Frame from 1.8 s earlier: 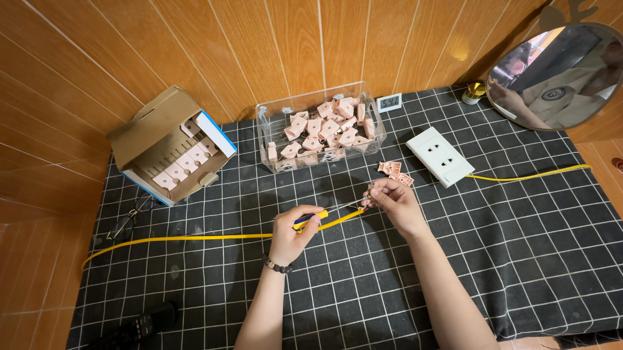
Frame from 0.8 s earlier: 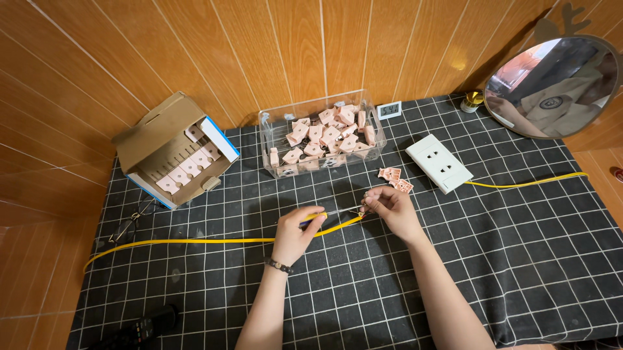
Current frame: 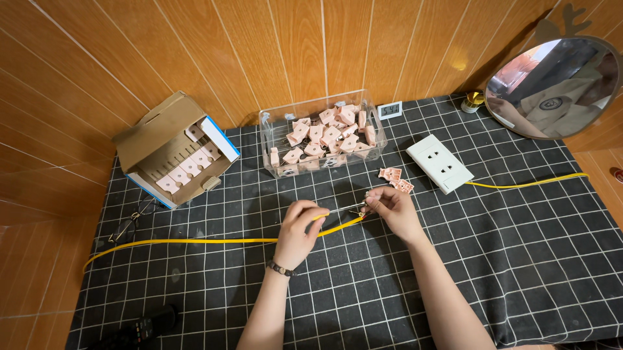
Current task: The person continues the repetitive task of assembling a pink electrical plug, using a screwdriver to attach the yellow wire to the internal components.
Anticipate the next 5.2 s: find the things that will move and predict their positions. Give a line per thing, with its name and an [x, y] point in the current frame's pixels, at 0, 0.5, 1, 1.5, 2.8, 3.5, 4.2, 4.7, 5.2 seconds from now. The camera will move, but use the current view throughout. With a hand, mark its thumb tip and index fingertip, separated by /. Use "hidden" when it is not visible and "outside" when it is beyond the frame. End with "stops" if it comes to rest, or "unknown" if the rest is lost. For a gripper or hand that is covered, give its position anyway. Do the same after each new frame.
yellow and black screwdriver: [320, 217] [321, 217] [320, 218] [320, 218] [326, 217] [306, 213] stops
left hand: [321, 216]/[327, 210] [325, 219]/[325, 213] [325, 219]/[324, 213] [324, 218]/[325, 213] [324, 218]/[330, 209] [337, 225]/[336, 218] [339, 224]/[342, 215] stops
right hand: [364, 199]/[364, 195] [367, 198]/[367, 193] [370, 196]/[368, 193] [369, 197]/[368, 193] [367, 197]/[367, 193] [371, 194]/[368, 193] [357, 213]/[359, 204] [358, 214]/[359, 211] [385, 185]/[380, 180]

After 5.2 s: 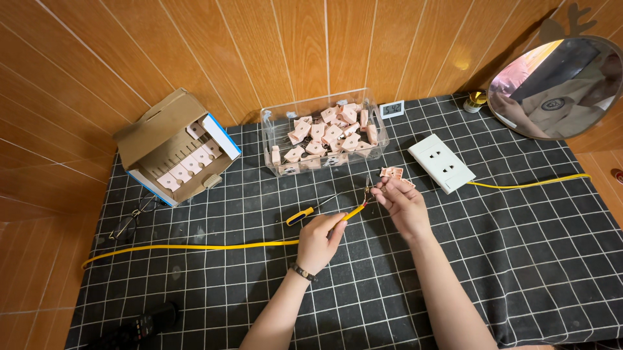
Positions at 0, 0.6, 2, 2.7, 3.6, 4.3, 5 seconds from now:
yellow and black screwdriver: [309, 211] [309, 211] [309, 211] [315, 206] [319, 212] stops
left hand: [344, 220]/[346, 214] [345, 221]/[349, 213] [339, 217]/[344, 210] [329, 212]/[333, 209] [319, 214]/[321, 209] [322, 215]/[322, 212] [325, 215]/[323, 207]
right hand: [388, 184]/[382, 178] [384, 188]/[382, 186] [378, 196]/[376, 189] [381, 193]/[376, 189] [372, 198]/[368, 194] [366, 203]/[364, 199] [367, 202]/[365, 197]

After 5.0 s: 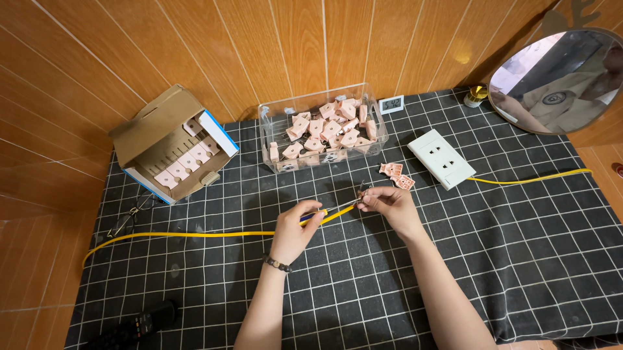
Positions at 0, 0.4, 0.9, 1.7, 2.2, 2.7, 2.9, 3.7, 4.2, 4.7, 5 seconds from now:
yellow and black screwdriver: [318, 214] [318, 213] [316, 214] [317, 212] [320, 212] [311, 208] [306, 201] [305, 207] stops
left hand: [322, 212]/[321, 204] [320, 214]/[320, 207] [318, 212]/[321, 209] [321, 214]/[321, 207] [317, 213]/[326, 207] [310, 206]/[315, 200] [304, 204]/[305, 197] [332, 219]/[334, 214] stops
right hand: [365, 199]/[363, 194] [371, 193]/[368, 188] [368, 196]/[366, 191] [364, 199]/[362, 195] [362, 201]/[362, 197] [364, 197]/[363, 194] [362, 197]/[362, 194] [367, 191]/[363, 191] [396, 186]/[398, 175] [394, 186]/[407, 168] [391, 180]/[403, 162]

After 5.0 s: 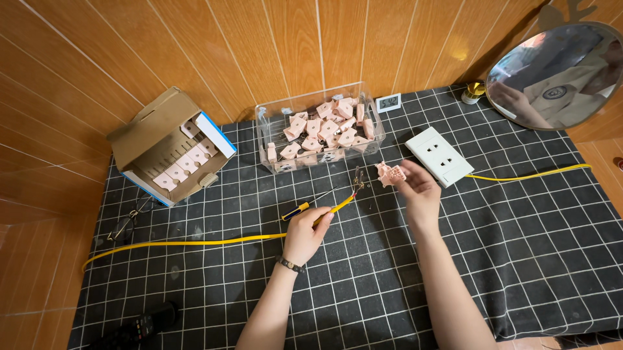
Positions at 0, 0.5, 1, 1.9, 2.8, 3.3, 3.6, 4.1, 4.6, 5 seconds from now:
yellow cable with metal plug prongs: [228, 241] [228, 246] [228, 250] [230, 253] [230, 255] [226, 249] [226, 258] [226, 259] [226, 253] [226, 254]
pink plug shell half: [395, 175] [382, 182] [375, 182] [365, 187] [367, 189] [357, 199] [340, 215] [338, 217] [344, 208] [343, 206]
left hand: [331, 213]/[332, 209] [342, 219]/[342, 211] [338, 220]/[348, 208] [339, 219]/[347, 207] [342, 224]/[353, 210] [337, 215]/[340, 202] [331, 211]/[336, 201] [332, 210]/[337, 203] [342, 219]/[341, 210] [339, 218]/[341, 214]
right hand: [390, 178]/[402, 160] [390, 178]/[381, 174] [373, 186]/[371, 170] [361, 191]/[360, 177] [371, 184]/[366, 179] [355, 197]/[352, 191] [336, 217]/[333, 209] [333, 222]/[332, 217] [341, 206]/[346, 215] [339, 206]/[334, 213]

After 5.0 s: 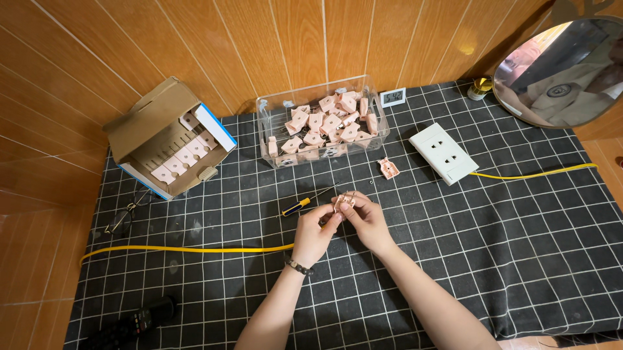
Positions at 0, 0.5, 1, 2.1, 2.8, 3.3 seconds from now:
yellow cable with metal plug prongs: [224, 250] [229, 231] [229, 230] [227, 231] [223, 246] [223, 246]
pink plug shell half: [344, 203] [387, 175] [386, 177] [376, 181] [347, 205] [346, 202]
pink plug shell half: [388, 168] [388, 168] [381, 171] [366, 175] [322, 206] [334, 202]
left hand: [339, 215]/[341, 211] [329, 203]/[330, 202] [338, 209]/[339, 209] [334, 208]/[338, 202] [317, 202]/[313, 188] [333, 210]/[337, 209]
right hand: [340, 204]/[334, 210] [382, 175]/[383, 177] [380, 175]/[386, 188] [370, 184]/[370, 185] [340, 206]/[335, 211] [341, 198]/[334, 200]

